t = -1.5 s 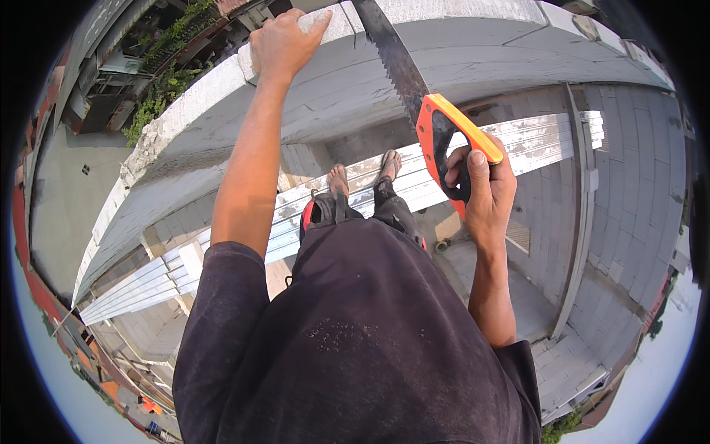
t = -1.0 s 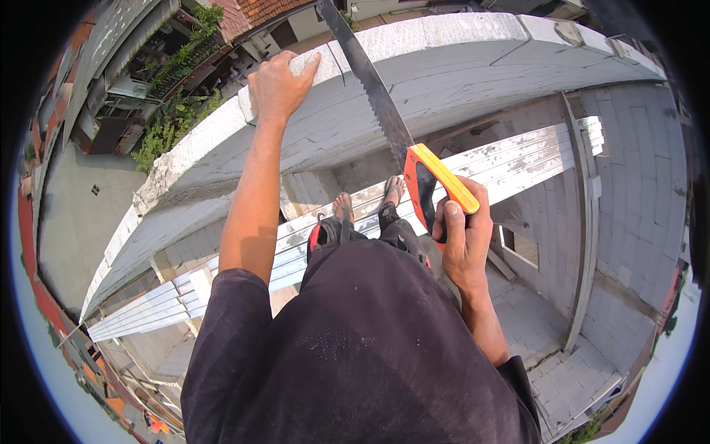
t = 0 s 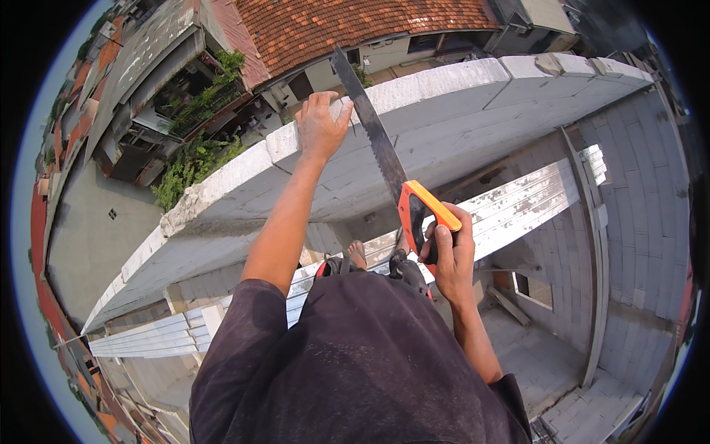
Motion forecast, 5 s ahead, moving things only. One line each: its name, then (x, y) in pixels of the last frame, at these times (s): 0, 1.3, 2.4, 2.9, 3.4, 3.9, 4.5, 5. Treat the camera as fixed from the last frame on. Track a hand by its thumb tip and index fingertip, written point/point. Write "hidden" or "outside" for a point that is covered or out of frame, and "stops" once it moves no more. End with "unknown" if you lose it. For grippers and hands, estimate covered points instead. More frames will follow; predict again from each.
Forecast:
hand saw with orange and yellow handle: (397, 183) (380, 144) (381, 160) (392, 178) (397, 188) (401, 194) (397, 180) (389, 167)
left hand: (349, 104)/(335, 97) (359, 109)/(344, 98) (358, 110)/(345, 98) (358, 110)/(345, 98) (362, 109)/(347, 97) (363, 107)/(347, 95) (363, 110)/(348, 96) (375, 128)/(348, 97)
right hand: (443, 221)/(440, 209) (424, 172)/(426, 171) (421, 196)/(426, 191) (433, 225)/(435, 218) (439, 232)/(439, 228) (446, 231)/(445, 226) (442, 212)/(442, 212) (439, 199)/(439, 201)

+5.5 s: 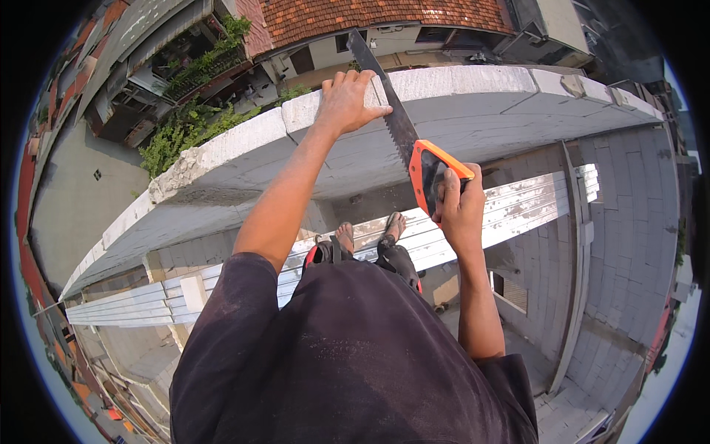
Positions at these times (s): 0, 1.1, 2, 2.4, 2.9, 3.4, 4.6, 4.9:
hand saw with orange and yellow handle: (407, 141) (403, 158) (565, 244) (515, 197) (397, 152) (399, 165) (400, 172) (392, 140)
small white concrete block piece: (379, 91) (374, 85) (424, 196) hidden hidden hidden hidden hidden
left hand: (387, 111)/(369, 75) (385, 97)/(362, 72) (434, 196)/(402, 181) (416, 176)/(413, 143) (352, 122)/(334, 77) stops
right hand: (452, 177)/(452, 180) (440, 198)/(441, 197) (550, 328)/(551, 308) (492, 280)/(509, 265) (400, 214)/(413, 200) (396, 227)/(410, 217) (398, 234)/(412, 222) (399, 190)/(409, 181)

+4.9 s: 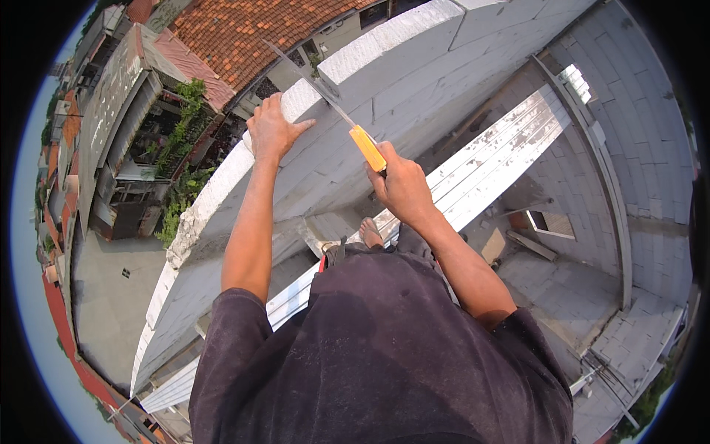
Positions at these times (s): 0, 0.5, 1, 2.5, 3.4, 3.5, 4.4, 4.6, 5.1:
hand saw with orange and yellow handle: (347, 120) (352, 87) (344, 100) (341, 79) (329, 76) (324, 58) (319, 84) (319, 78) (332, 102)
left hand: (311, 121)/(278, 92) (313, 122)/(281, 94) (313, 121)/(281, 95) (301, 126)/(267, 105) stops
right hand: (376, 161)/(382, 149) (384, 154)/(394, 136) (377, 153)/(383, 144) (383, 125)/(386, 119) (364, 117)/(368, 112) (365, 110)/(368, 104) (353, 138)/(369, 132) (352, 132)/(366, 128) (360, 126)/(370, 125)

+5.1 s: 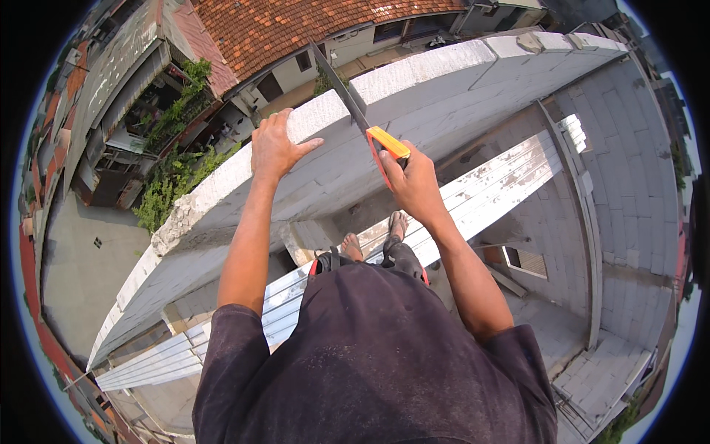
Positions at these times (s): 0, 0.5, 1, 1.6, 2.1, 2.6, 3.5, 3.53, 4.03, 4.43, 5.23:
hand saw with orange and yellow handle: (363, 124) (364, 120) (350, 119) (374, 125) (374, 122) (377, 113) (368, 125) stops
right hand: (386, 155)/(394, 155) (384, 154)/(394, 158) (368, 175)/(382, 175) (396, 166)/(398, 169) (398, 149)/(396, 154) (403, 148)/(395, 151) (389, 171)/(402, 176) (393, 172)/(406, 178) (390, 176)/(401, 184) (390, 176)/(396, 183) (387, 173)/(397, 178)

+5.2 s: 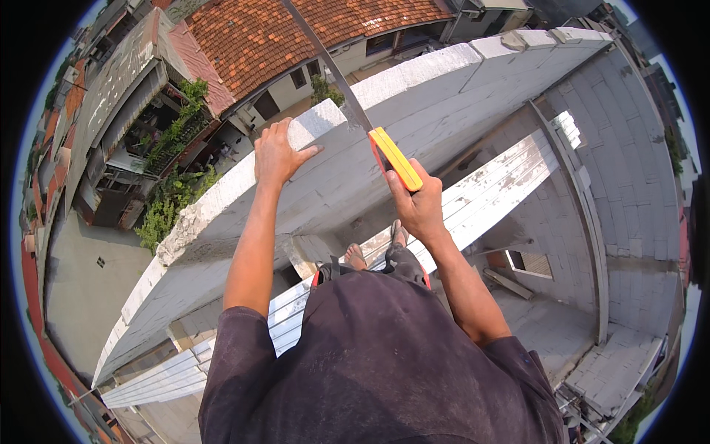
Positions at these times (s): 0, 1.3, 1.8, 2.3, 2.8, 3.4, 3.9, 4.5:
hand saw with orange and yellow handle: (366, 124) (366, 124) (361, 117) (357, 117) (372, 106) (370, 126) (382, 125) (486, 182)
left hand: (320, 148)/(288, 119) (321, 148)/(289, 119) (322, 150)/(290, 119) (317, 151)/(286, 121) (314, 152)/(284, 122) (314, 153)/(285, 123) (315, 143)/(287, 122) (355, 158)/(348, 135)
right hand: (386, 172)/(396, 177) (381, 156)/(391, 160) (381, 139)/(387, 153) (375, 157)/(388, 166) (391, 154)/(398, 166) (387, 162)/(397, 170) (410, 161)/(407, 166) (500, 254)/(492, 247)

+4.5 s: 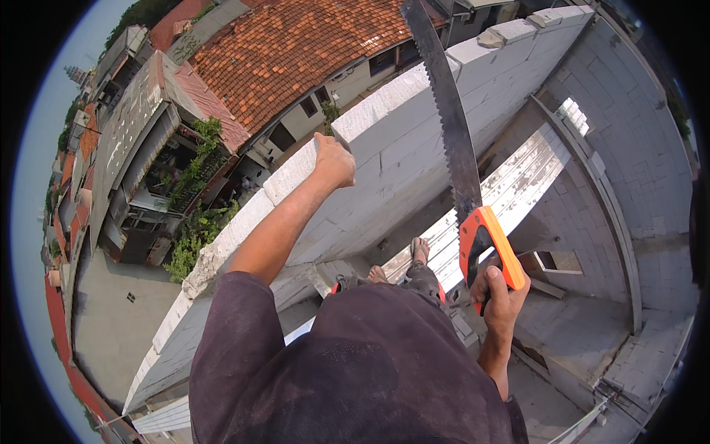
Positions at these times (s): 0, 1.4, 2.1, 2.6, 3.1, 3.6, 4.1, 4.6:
hand saw with orange and yellow handle: (467, 194) (340, 152) (350, 169) (350, 162) (359, 171) (353, 174) (413, 144) (480, 119)
left hand: (353, 187)/(344, 166) (320, 178)/(292, 154) (319, 178)/(289, 154) (320, 177)/(289, 154) (318, 178)/(288, 155) (319, 178)/(288, 155) (324, 165)/(297, 139) (374, 217)/(359, 204)
right hand: (489, 265)/(483, 258) (363, 193)/(377, 194) (368, 206)/(384, 212) (374, 198)/(385, 202) (377, 197)/(388, 201) (374, 213)/(390, 216) (464, 193)/(456, 201) (513, 162)/(508, 169)

